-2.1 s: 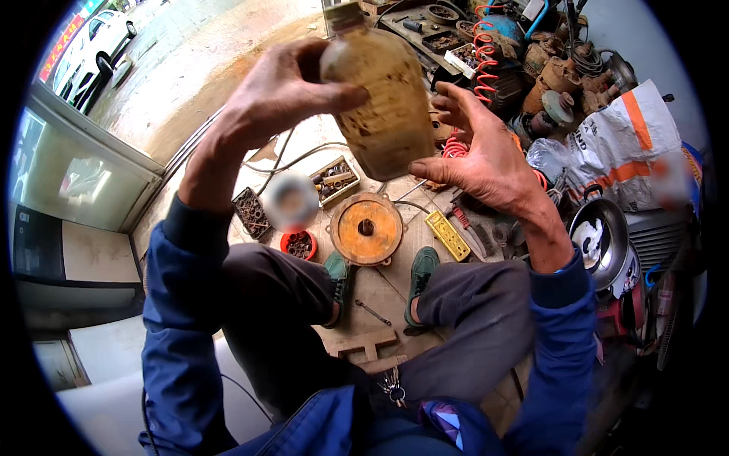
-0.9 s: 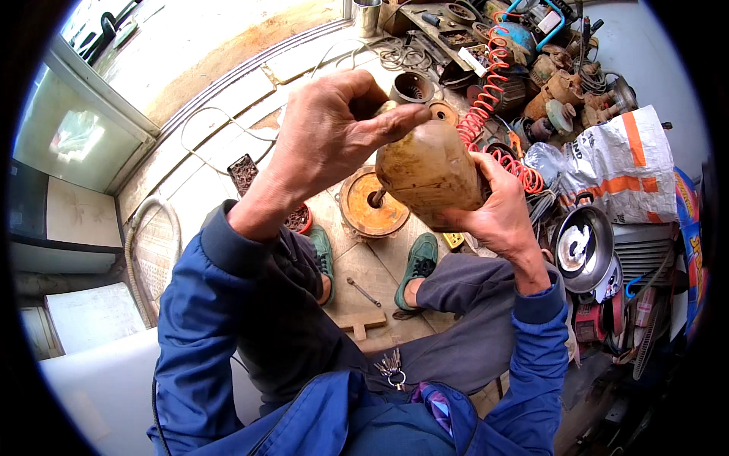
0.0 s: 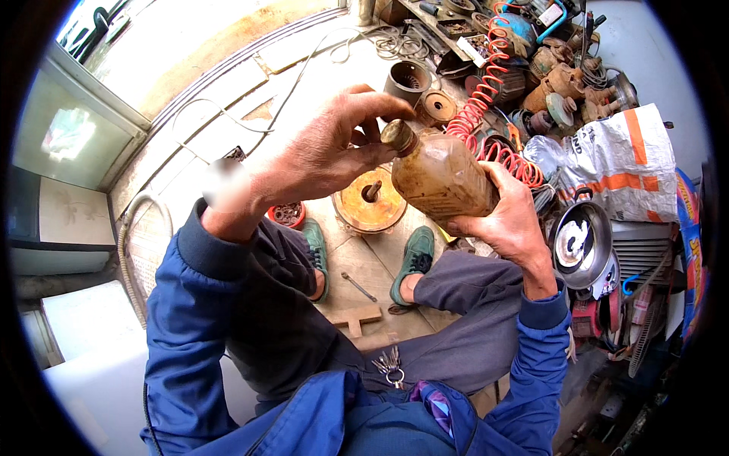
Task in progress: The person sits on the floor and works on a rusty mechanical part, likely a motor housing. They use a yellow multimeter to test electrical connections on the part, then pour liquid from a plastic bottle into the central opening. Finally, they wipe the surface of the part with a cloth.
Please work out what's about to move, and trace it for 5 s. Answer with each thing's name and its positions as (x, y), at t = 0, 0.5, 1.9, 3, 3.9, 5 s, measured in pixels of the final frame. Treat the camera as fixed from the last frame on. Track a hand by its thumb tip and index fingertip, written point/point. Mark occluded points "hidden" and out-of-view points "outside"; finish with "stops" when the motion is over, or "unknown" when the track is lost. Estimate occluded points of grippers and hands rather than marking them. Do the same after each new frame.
dirty plastic oil bottle: (441, 176) (444, 182) (440, 201) (442, 194) (442, 189) (440, 186)
small bottle cap: (395, 133) (399, 143) (357, 103) (348, 102) stops
left hand: (402, 153)/(413, 121) (411, 162)/(406, 138) (365, 105)/(347, 107) (358, 106)/(337, 106) (358, 105)/(332, 110) (357, 108)/(332, 109)
right hand: (453, 223)/(468, 168) (452, 223)/(469, 173) (461, 225)/(470, 191) (471, 217)/(473, 174) (473, 208)/(473, 165) (478, 202)/(473, 160)

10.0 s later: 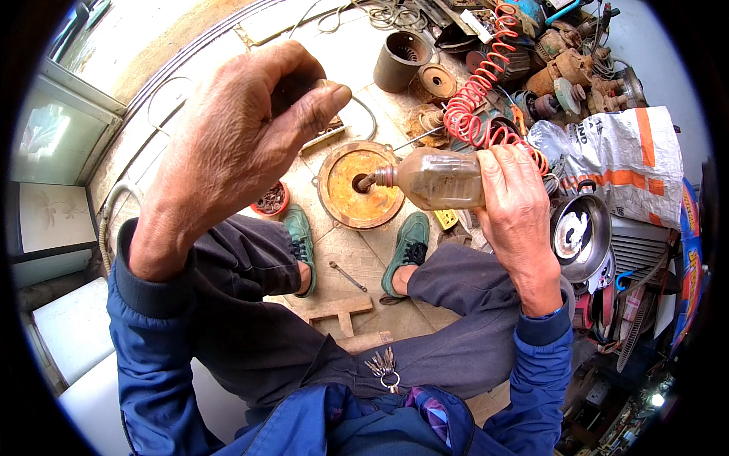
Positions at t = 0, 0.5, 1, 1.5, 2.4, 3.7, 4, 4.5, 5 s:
dirty plastic oil bottle: (439, 179) (438, 179) (439, 178) (439, 178) (439, 177) (448, 182) (444, 168) (439, 162) (437, 166)
small bottle cap: (321, 85) (322, 85) (323, 85) (324, 85) (323, 85) (359, 99) (382, 97) (381, 120) (381, 123)
right hand: (488, 186)/(486, 151) (487, 184)/(486, 152) (487, 184)/(485, 151) (486, 184)/(485, 151) (487, 183)/(486, 149) (458, 217)/(481, 168) (447, 211)/(480, 154) (447, 206)/(482, 149) (443, 214)/(474, 156)

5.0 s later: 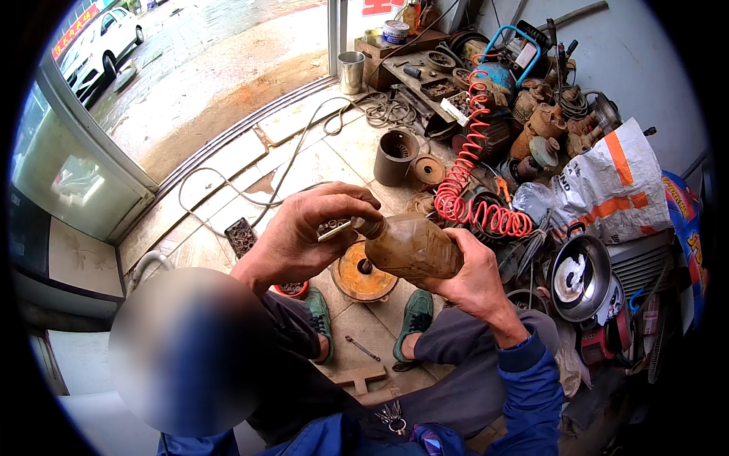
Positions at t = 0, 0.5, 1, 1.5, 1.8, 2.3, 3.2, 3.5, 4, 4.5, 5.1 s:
dirty plastic oil bottle: (413, 245) (416, 241) (414, 239) (414, 240) (413, 245) (409, 255) (407, 252) (403, 286) (393, 276) (422, 123) (397, 133)
small bottle cap: (362, 223) (364, 218) (365, 213) (362, 213) (363, 222) (361, 230) (363, 223) (367, 254) (376, 250) (439, 94) (398, 102)
left hand: (367, 241)/(379, 210) (365, 230)/(382, 199) (382, 241)/(380, 201) (380, 237)/(364, 193) (371, 244)/(377, 209) (373, 251)/(381, 211) (370, 240)/(363, 219) (367, 274)/(365, 236) (375, 266)/(378, 231) (340, 263)/(333, 237) (320, 249)/(310, 232)
right hand: (422, 279)/(440, 233) (424, 275)/(444, 228) (425, 274)/(444, 228) (424, 273)/(443, 228) (422, 279)/(439, 231) (422, 290)/(432, 243) (420, 288)/(432, 244) (424, 318)/(415, 269) (409, 297)/(402, 237) (420, 129)/(440, 118) (382, 202)/(394, 196)

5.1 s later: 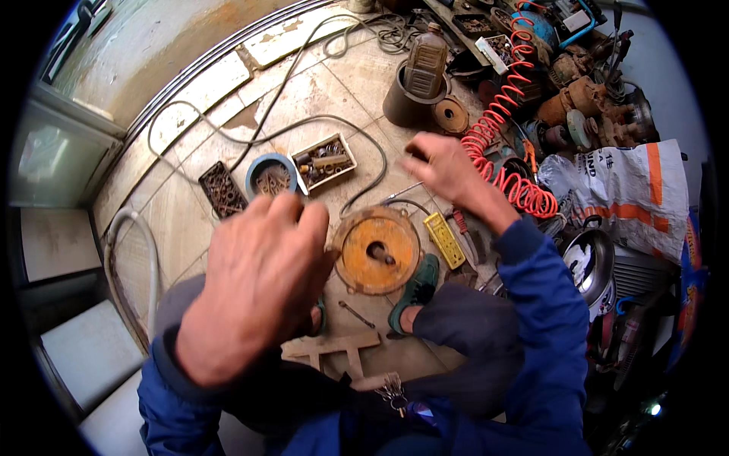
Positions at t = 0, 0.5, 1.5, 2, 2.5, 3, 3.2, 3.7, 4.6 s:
left hand: (320, 254)/(306, 231) (335, 223)/(309, 207) (341, 221)/(316, 202) (340, 216)/(314, 199) (338, 219)/(312, 197) (347, 216)/(321, 193) (347, 218)/(319, 194) (341, 217)/(315, 196) (319, 222)/(292, 195)
right hand: (402, 162)/(416, 154) (399, 259)/(398, 246) (395, 249)/(400, 246) (397, 253)/(405, 253) (392, 249)/(398, 246) (397, 250)/(402, 242) (396, 247)/(403, 246) (393, 251)/(401, 250) (371, 253)/(372, 238)

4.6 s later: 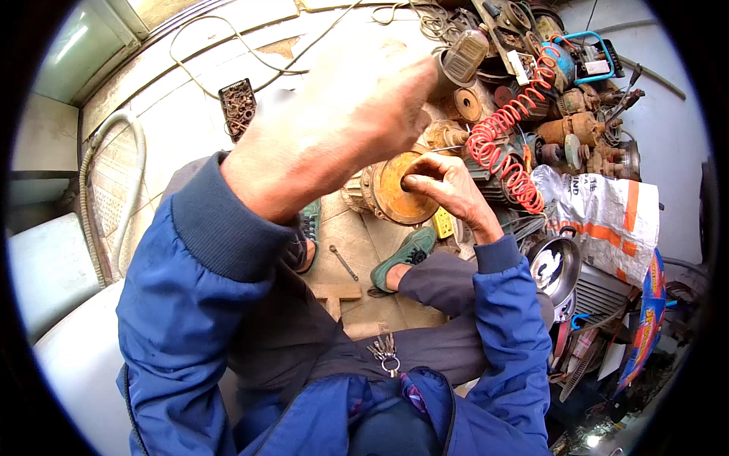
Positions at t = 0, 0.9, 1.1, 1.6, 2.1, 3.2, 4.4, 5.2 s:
dirty brown cloth: hidden hidden hidden hidden hidden (429, 265) (425, 262) (401, 262)
left hand: (422, 115)/(406, 87) (429, 164)/(419, 167) (425, 147)/(413, 174) (426, 143)/(408, 176) (435, 156)/(411, 182) (359, 138)/(354, 120) (425, 249)/(428, 248) (396, 273)/(410, 241)
right hand: (411, 181)/(408, 172) (549, 196)/(549, 188) (558, 205)/(560, 196) (565, 212)/(566, 216) (565, 215)/(569, 213) (435, 259)/(444, 257) (423, 270)/(436, 249) (415, 240)/(402, 242)

